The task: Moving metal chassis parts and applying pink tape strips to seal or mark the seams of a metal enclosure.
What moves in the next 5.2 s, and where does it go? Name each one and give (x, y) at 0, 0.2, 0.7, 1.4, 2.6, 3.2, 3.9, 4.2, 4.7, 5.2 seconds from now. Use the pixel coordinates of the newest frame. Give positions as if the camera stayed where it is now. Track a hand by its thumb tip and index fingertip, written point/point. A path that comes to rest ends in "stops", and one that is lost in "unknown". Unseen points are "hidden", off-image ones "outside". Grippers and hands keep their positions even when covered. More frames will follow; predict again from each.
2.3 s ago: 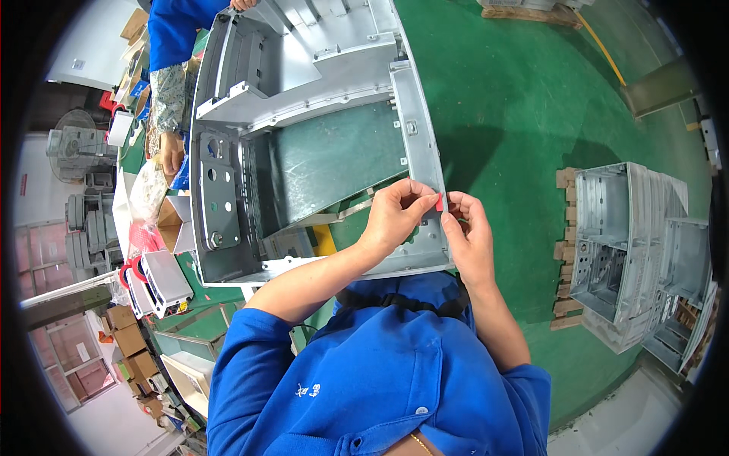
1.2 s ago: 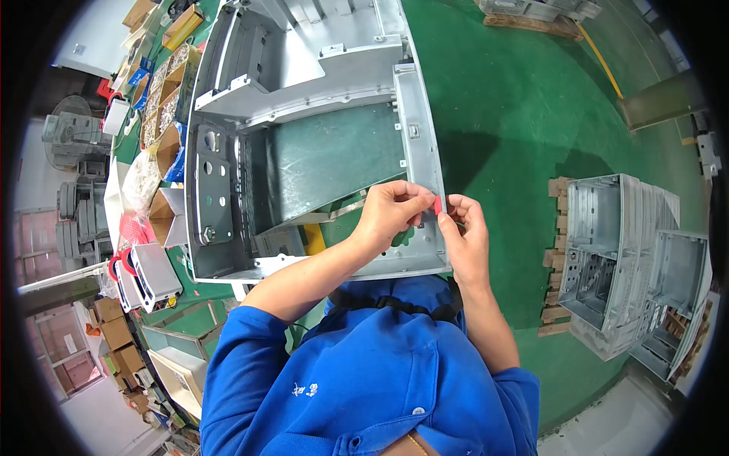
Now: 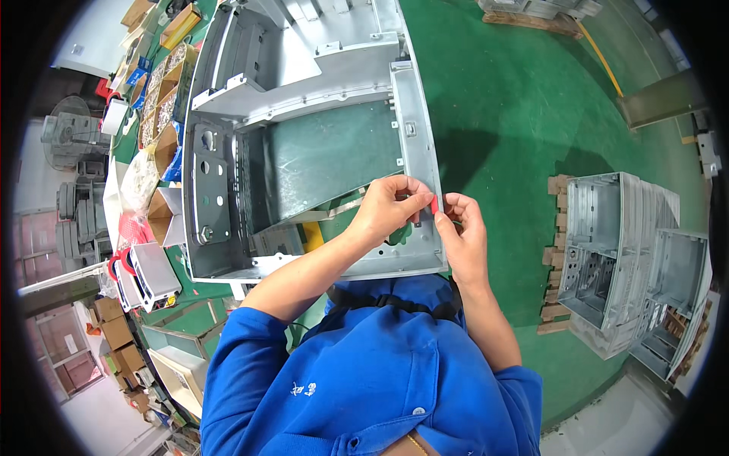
left hand: (430, 194)/(427, 200) (430, 195)/(428, 199) (430, 195)/(427, 198) (431, 196)/(427, 198) (425, 196)/(430, 203) (431, 195)/(431, 205) (432, 196)/(432, 203) (429, 203)/(426, 208) (434, 209)/(430, 214) (436, 211)/(430, 213)

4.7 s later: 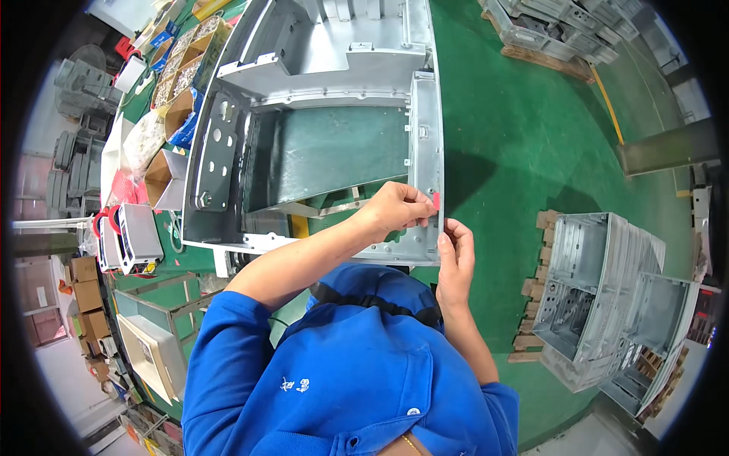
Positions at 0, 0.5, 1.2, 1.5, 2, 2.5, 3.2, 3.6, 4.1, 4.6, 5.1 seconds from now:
left hand: (434, 208)/(430, 213) (435, 210)/(430, 213) (437, 208)/(430, 213) (432, 208)/(427, 215) (433, 193)/(431, 201) (433, 192)/(431, 198) (437, 193)/(431, 204) (433, 196)/(430, 204) (403, 217)/(402, 222) (395, 248)/(399, 241) (397, 248)/(401, 241)
right hand: (444, 235)/(447, 222) (443, 236)/(447, 222) (443, 205)/(446, 194) (441, 205)/(445, 193) (440, 205)/(445, 194) (441, 205)/(445, 193) (440, 205)/(445, 194) (441, 201)/(445, 190) (437, 198)/(439, 187) (443, 210)/(448, 192) (434, 199)/(441, 185)

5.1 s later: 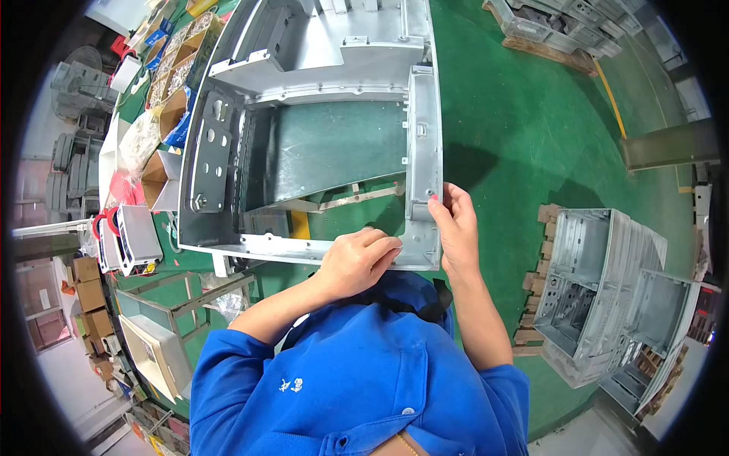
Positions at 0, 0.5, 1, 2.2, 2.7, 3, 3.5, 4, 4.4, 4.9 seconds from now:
gray metal enclosure: (318, 131) (318, 131) (314, 131) (338, 108) (349, 105) (350, 106) (279, 92) stops
left hand: (394, 251)/(398, 244) (394, 247)/(396, 241) (391, 243)/(391, 236) (197, 234)/(191, 226) (150, 214)/(152, 211) (165, 219)/(167, 216) (173, 212)/(175, 209) (170, 235)/(174, 229) (166, 222)/(171, 217) (168, 219)/(173, 214)
right hand: (433, 200)/(440, 184) (436, 200)/(438, 184) (453, 221)/(451, 210) (468, 204)/(472, 185) (468, 196)/(481, 189) (464, 196)/(479, 192) (169, 258)/(163, 255) (173, 191)/(180, 182) (174, 183)/(180, 181) (163, 181)/(168, 179)

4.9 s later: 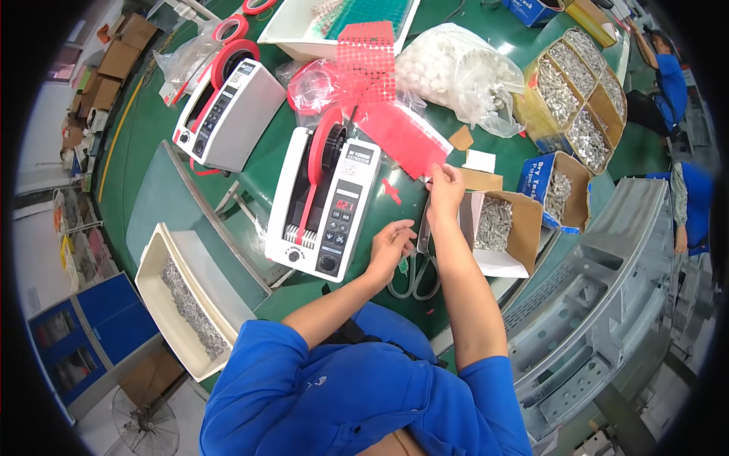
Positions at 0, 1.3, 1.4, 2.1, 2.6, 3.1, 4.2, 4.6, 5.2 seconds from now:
small pink tape patch: hidden hidden hidden (405, 213) (405, 210) (397, 210) (401, 239) (406, 242) (428, 270)
pink tape strip: hidden hidden hidden hidden hidden hidden (441, 208) (442, 214) (458, 332)
left hand: (409, 232)/(412, 224) (416, 178)/(428, 176) (417, 178)/(427, 178) (421, 182)/(424, 183) (422, 178)/(423, 179) (419, 183)/(426, 176) (422, 207)/(427, 201) (430, 214)/(432, 205) (456, 279)/(463, 266)
right hand: (436, 165)/(438, 165) (430, 174)/(431, 173) (433, 175)/(432, 175) (419, 208)/(418, 200) (430, 174)/(432, 170) (430, 172)/(429, 173) (456, 213)/(453, 210) (453, 224)/(453, 219) (424, 314)/(427, 301)

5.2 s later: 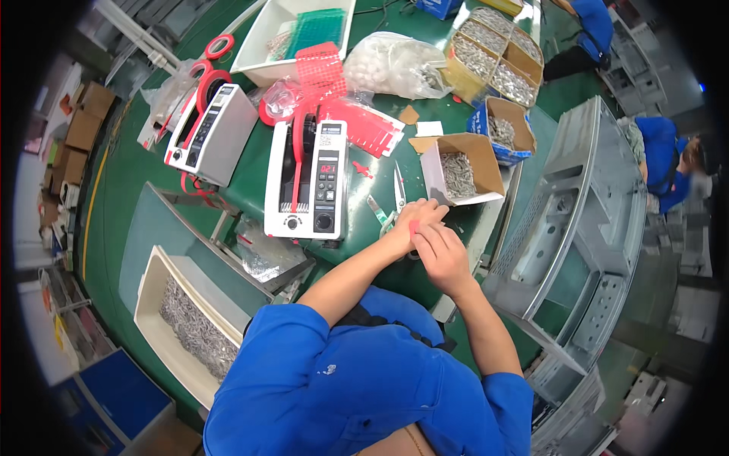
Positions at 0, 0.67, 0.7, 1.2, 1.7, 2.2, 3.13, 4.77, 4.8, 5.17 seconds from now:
gray metal enclosure: (575, 245) (575, 245) (575, 245) (575, 245) (575, 245) (575, 245) (564, 254) stops
small pink tape patch: (413, 227) (464, 324) (474, 337) (538, 413) (581, 379) (592, 332) (584, 294) stops
pink tape strip: (459, 256) (510, 368) (512, 381) (554, 435) (574, 404) (599, 345) (596, 297) stops
left hand: (440, 226)/(442, 213) (500, 322)/(504, 315) (507, 334)/(511, 329) (556, 415)/(553, 414) (578, 402)/(575, 400) (599, 342)/(596, 344) (596, 295)/(594, 294) stops
right hand: (421, 250)/(420, 234) (502, 367)/(515, 370) (505, 377)/(518, 381) (553, 431)/(557, 436) (571, 403)/(576, 408) (598, 371)/(604, 370) (591, 360)/(596, 358) stops

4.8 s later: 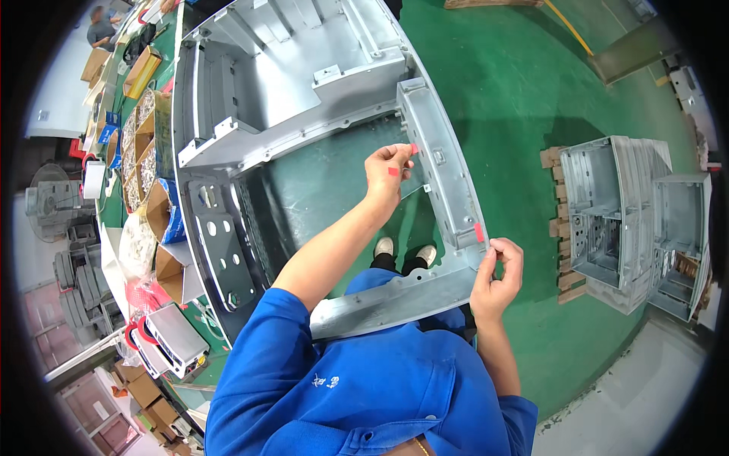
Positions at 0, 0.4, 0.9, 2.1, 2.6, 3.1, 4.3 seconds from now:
small pink tape patch: (393, 172) (395, 173) (394, 172) (397, 175) (415, 187) (416, 179) (402, 186)

